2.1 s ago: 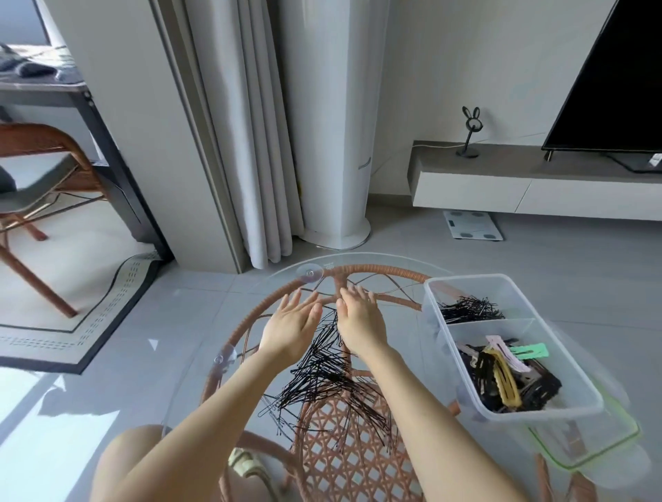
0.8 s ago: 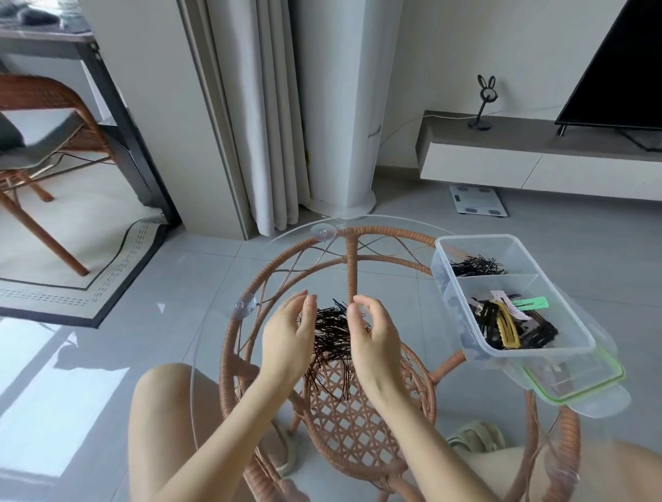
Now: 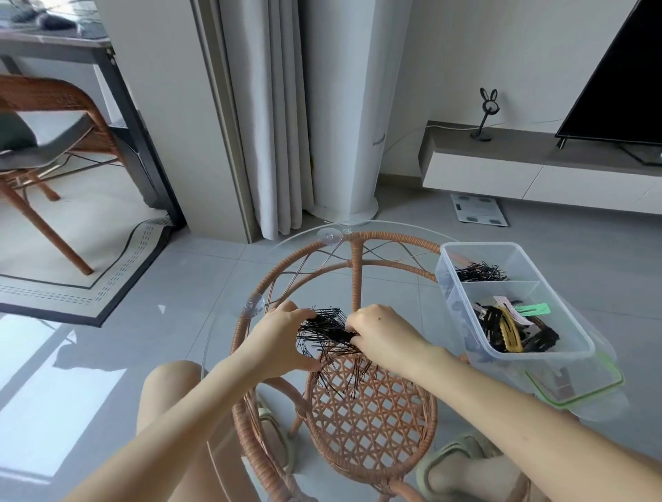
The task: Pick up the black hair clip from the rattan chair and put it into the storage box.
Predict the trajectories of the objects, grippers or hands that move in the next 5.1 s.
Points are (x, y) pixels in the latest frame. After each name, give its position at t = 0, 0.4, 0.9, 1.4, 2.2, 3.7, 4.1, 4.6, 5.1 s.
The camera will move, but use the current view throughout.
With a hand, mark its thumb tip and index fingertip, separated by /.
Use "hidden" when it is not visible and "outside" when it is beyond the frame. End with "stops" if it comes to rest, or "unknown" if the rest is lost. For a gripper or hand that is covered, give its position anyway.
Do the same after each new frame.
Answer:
bunch of black hairpins: (328, 333) (337, 332) (344, 338) (335, 341) (335, 341) (328, 340) (338, 366) (332, 374) (335, 363)
left hand: (323, 363)/(318, 304) (332, 350)/(328, 298) (340, 320)/(337, 310) (337, 288)/(334, 290) (480, 227)/(475, 231) (324, 308)/(317, 286) (325, 315)/(343, 334) (313, 405)/(327, 324) (325, 362)/(331, 342)
right hand: (358, 329)/(355, 335) (375, 313)/(364, 312) (445, 258)/(440, 252) (515, 243)/(510, 239) (541, 240)/(527, 244) (341, 312)/(342, 294) (343, 345)/(328, 326) (323, 420)/(342, 343) (342, 355)/(346, 356)

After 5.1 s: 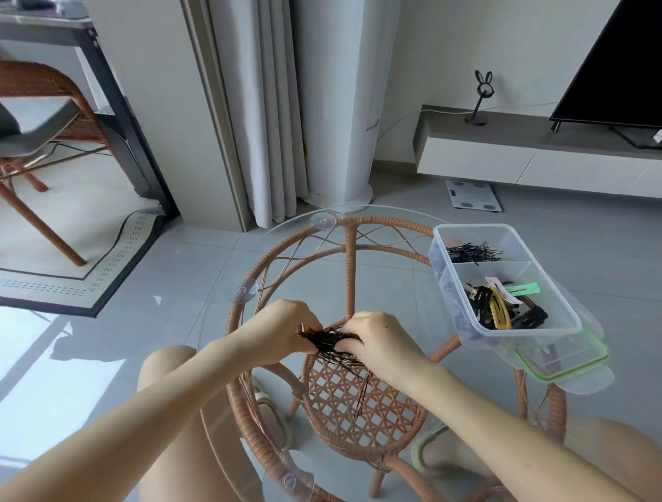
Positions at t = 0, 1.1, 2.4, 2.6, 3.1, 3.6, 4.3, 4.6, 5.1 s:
clear plastic storage box: (500, 283) (500, 283) (493, 287) (463, 268) (381, 235) (377, 239) stops
bunch of black hairpins: (330, 345) (345, 344) (345, 344) (345, 344) (345, 344) (345, 344) (345, 344) (344, 359) (338, 345)
left hand: (319, 343)/(325, 323) (347, 273)/(338, 278) (385, 242)/(388, 241) (368, 233)/(368, 242) (334, 235)/(330, 232) (313, 264)/(320, 275) (318, 372)/(324, 313) (337, 393)/(345, 317) (342, 353)/(343, 327)
right hand: (336, 336)/(341, 337) (464, 253)/(462, 250) (544, 282)/(543, 285) (510, 268)/(520, 277) (374, 249)/(379, 258) (387, 296)/(384, 279) (368, 411)/(370, 316) (340, 388)/(343, 329) (350, 342)/(351, 340)

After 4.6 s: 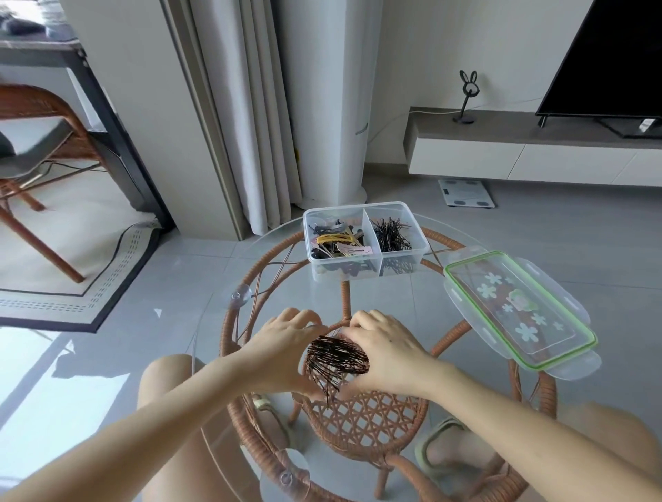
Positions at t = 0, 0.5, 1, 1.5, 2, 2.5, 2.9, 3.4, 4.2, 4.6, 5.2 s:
bunch of black hairpins: (335, 358) (330, 345) (345, 346) (349, 333) (355, 297) (396, 242) (394, 237) stops
left hand: (330, 392)/(336, 318) (334, 353)/(335, 327) (337, 343)/(333, 331) (332, 330)/(332, 329) (354, 304)/(345, 308) (387, 222)/(390, 226) (395, 216)/(401, 225) (346, 340)/(333, 308) (318, 341)/(312, 336) (316, 341)/(316, 343) (377, 224)/(373, 227)
right hand: (332, 388)/(335, 330) (342, 342)/(343, 340) (383, 297)/(382, 303) (396, 222)/(412, 230) (414, 222)/(412, 236) (448, 241)/(447, 233) (457, 249)/(448, 250) (369, 388)/(369, 306) (352, 329)/(352, 330) (408, 233)/(425, 247) (417, 211)/(419, 231)

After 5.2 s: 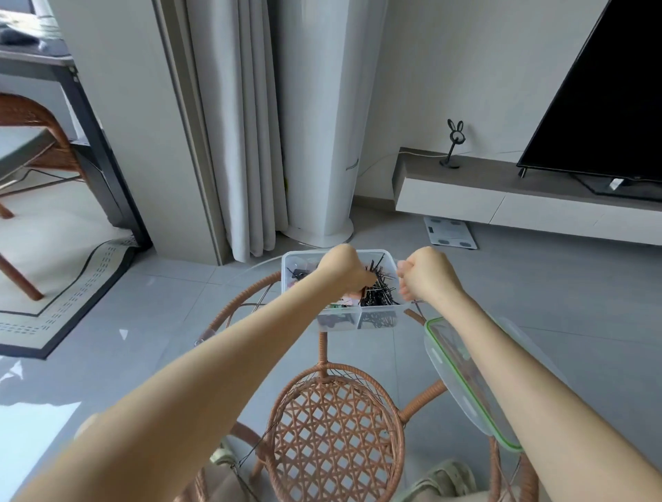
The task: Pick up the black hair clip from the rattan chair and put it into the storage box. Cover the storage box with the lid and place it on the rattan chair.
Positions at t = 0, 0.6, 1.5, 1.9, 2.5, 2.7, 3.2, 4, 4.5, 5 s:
clear plastic storage box: (344, 289) (344, 289) (344, 289) (344, 289) (344, 304) (341, 342) (346, 369) stops
green-rimmed flower-print lid: (496, 378) (496, 378) (496, 378) (496, 378) (496, 378) (496, 378) (500, 370) (368, 346) (348, 357) (347, 357)
left hand: (359, 277)/(354, 282) (366, 284)/(351, 297) (245, 413)/(251, 397) (286, 297)/(291, 323) (286, 309)/(292, 308) (274, 353)/(276, 335) (271, 355)/(264, 321) (281, 314)/(281, 326) (260, 344)/(258, 359) (257, 346)/(257, 363)
right hand: (401, 263)/(403, 284) (387, 311)/(390, 324) (270, 451)/(278, 441) (305, 423)/(307, 423) (342, 393)/(346, 405) (395, 330)/(403, 359) (453, 400)/(476, 393) (405, 273)/(398, 291) (359, 289)/(370, 306) (362, 286)/(360, 289)

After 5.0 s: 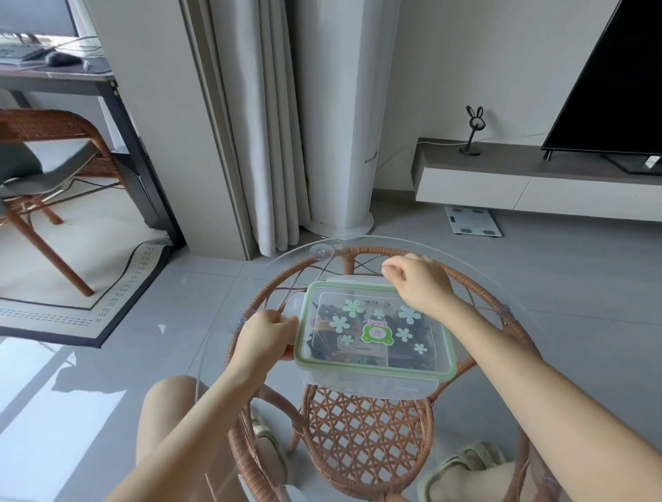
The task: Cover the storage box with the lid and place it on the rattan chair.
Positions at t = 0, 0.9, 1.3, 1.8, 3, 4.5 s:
clear plastic storage box: (374, 337) (376, 341) (375, 336) (356, 325) (349, 330) (319, 331)
green-rimmed flower-print lid: (375, 329) (377, 330) (376, 326) (356, 316) (352, 322) (316, 327)
left hand: (294, 319)/(295, 333) (308, 307)/(285, 343) (308, 308)/(288, 341) (322, 255)/(298, 259) (323, 327)/(305, 352) (291, 345)/(283, 342)
right hand: (386, 265)/(385, 269) (433, 318)/(464, 348) (432, 320)/(444, 344) (393, 331)/(420, 375) (387, 380)/(382, 327) (344, 347)/(343, 391)

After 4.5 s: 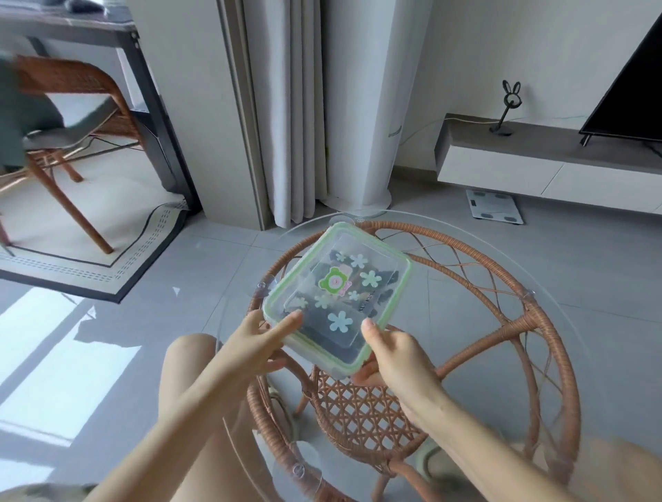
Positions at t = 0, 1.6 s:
clear plastic storage box: (337, 300) (347, 343)
green-rimmed flower-print lid: (337, 295) (348, 340)
left hand: (311, 311)/(300, 308) (319, 322)/(323, 323)
right hand: (362, 317)/(358, 360) (419, 273)/(433, 265)

